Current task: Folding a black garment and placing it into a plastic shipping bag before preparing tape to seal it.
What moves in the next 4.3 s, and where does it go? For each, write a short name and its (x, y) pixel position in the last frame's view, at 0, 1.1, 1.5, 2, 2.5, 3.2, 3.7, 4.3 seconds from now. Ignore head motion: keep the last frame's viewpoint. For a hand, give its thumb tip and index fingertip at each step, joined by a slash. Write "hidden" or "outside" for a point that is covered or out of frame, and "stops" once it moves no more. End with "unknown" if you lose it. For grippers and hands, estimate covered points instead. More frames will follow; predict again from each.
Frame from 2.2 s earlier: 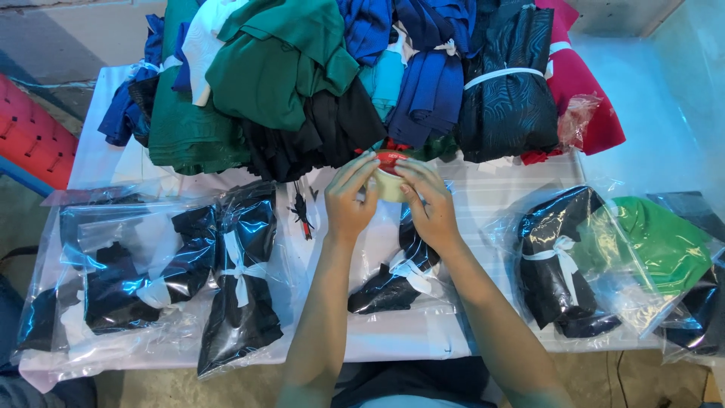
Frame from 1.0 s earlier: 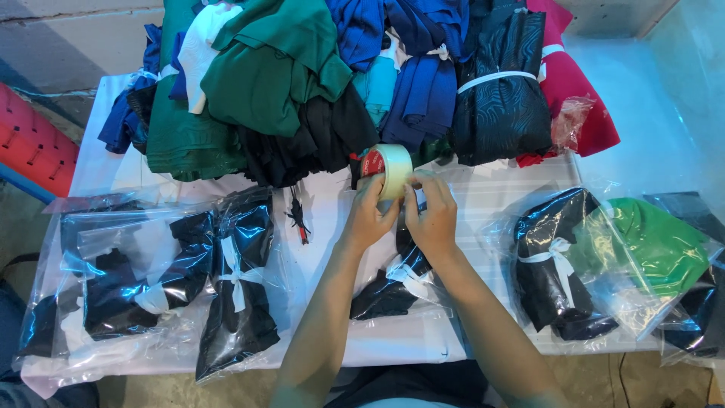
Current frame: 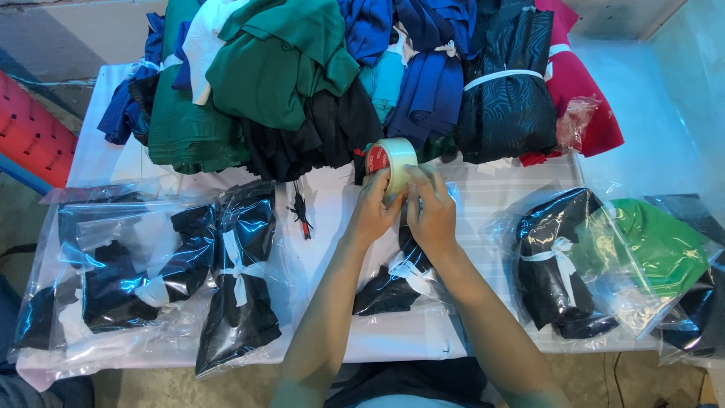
right hand: (413, 183)/(407, 169) (406, 191)/(403, 170) (405, 192)/(403, 174) (405, 194)/(402, 172) (405, 193)/(400, 169) (395, 194)/(390, 181) (391, 194)/(393, 168) (392, 191)/(395, 175)

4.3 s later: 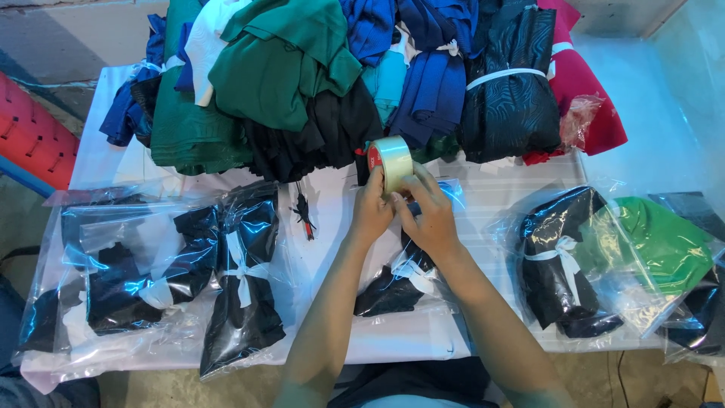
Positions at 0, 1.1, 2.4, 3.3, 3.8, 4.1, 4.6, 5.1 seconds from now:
right hand: (394, 190)/(397, 175) (393, 189)/(404, 166) (392, 192)/(399, 171) (395, 192)/(401, 178) (386, 200)/(392, 169) stops

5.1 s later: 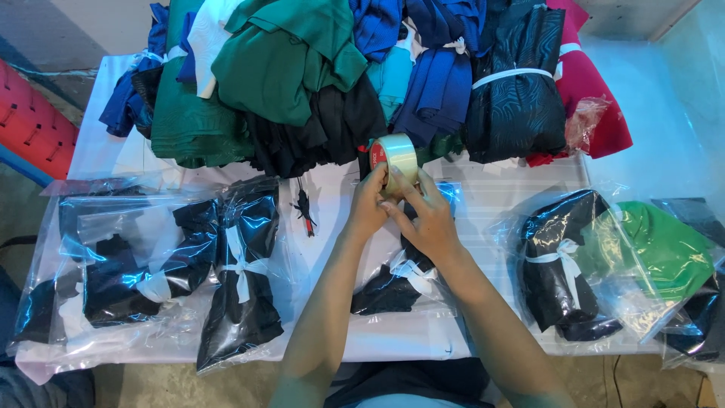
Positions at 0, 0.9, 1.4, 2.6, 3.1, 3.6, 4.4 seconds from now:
roll of clear packing tape: (394, 161) (397, 161) (395, 162) (408, 163) (447, 151) (419, 148) (416, 148)
left hand: (399, 194)/(404, 174) (402, 192)/(406, 167) (399, 194)/(406, 168) (426, 191)/(406, 181) (427, 136)/(430, 136) (421, 138)/(408, 157) (418, 140)/(410, 156)
right hand: (385, 202)/(391, 172) (388, 199)/(403, 164) (389, 201)/(391, 176) (416, 183)/(418, 180) (488, 139)/(462, 129) (443, 135)/(422, 96) (451, 131)/(429, 93)

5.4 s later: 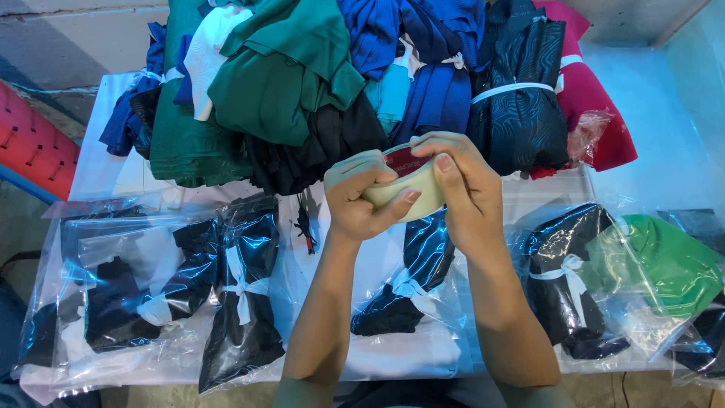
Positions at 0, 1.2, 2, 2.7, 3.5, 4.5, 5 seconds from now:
roll of clear packing tape: (404, 181) (396, 160) (400, 165) (400, 164) (402, 167) (408, 174) (407, 174)
left hand: (412, 187)/(398, 183) (424, 179)/(399, 182) (420, 180)/(399, 181) (434, 184)/(409, 179) (434, 183)/(407, 174) (420, 178)/(403, 173) (427, 184)/(405, 185)
right hand: (448, 155)/(418, 151) (423, 177)/(432, 154) (437, 171)/(437, 166) (444, 163)/(438, 150) (445, 159)/(438, 159) (467, 152)/(451, 167) (449, 158)/(441, 160)

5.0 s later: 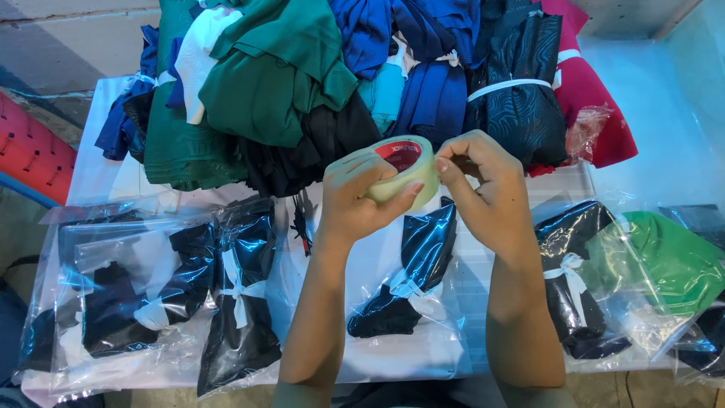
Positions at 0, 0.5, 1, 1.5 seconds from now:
roll of clear packing tape: (399, 175) (384, 211) (384, 213) (409, 206)
left hand: (420, 184)/(397, 186) (375, 191)/(364, 203) (367, 180)/(363, 199) (426, 196)/(409, 205)
right hand: (441, 157)/(434, 159) (451, 181)/(441, 202) (503, 141)/(495, 149) (611, 140)/(605, 146)

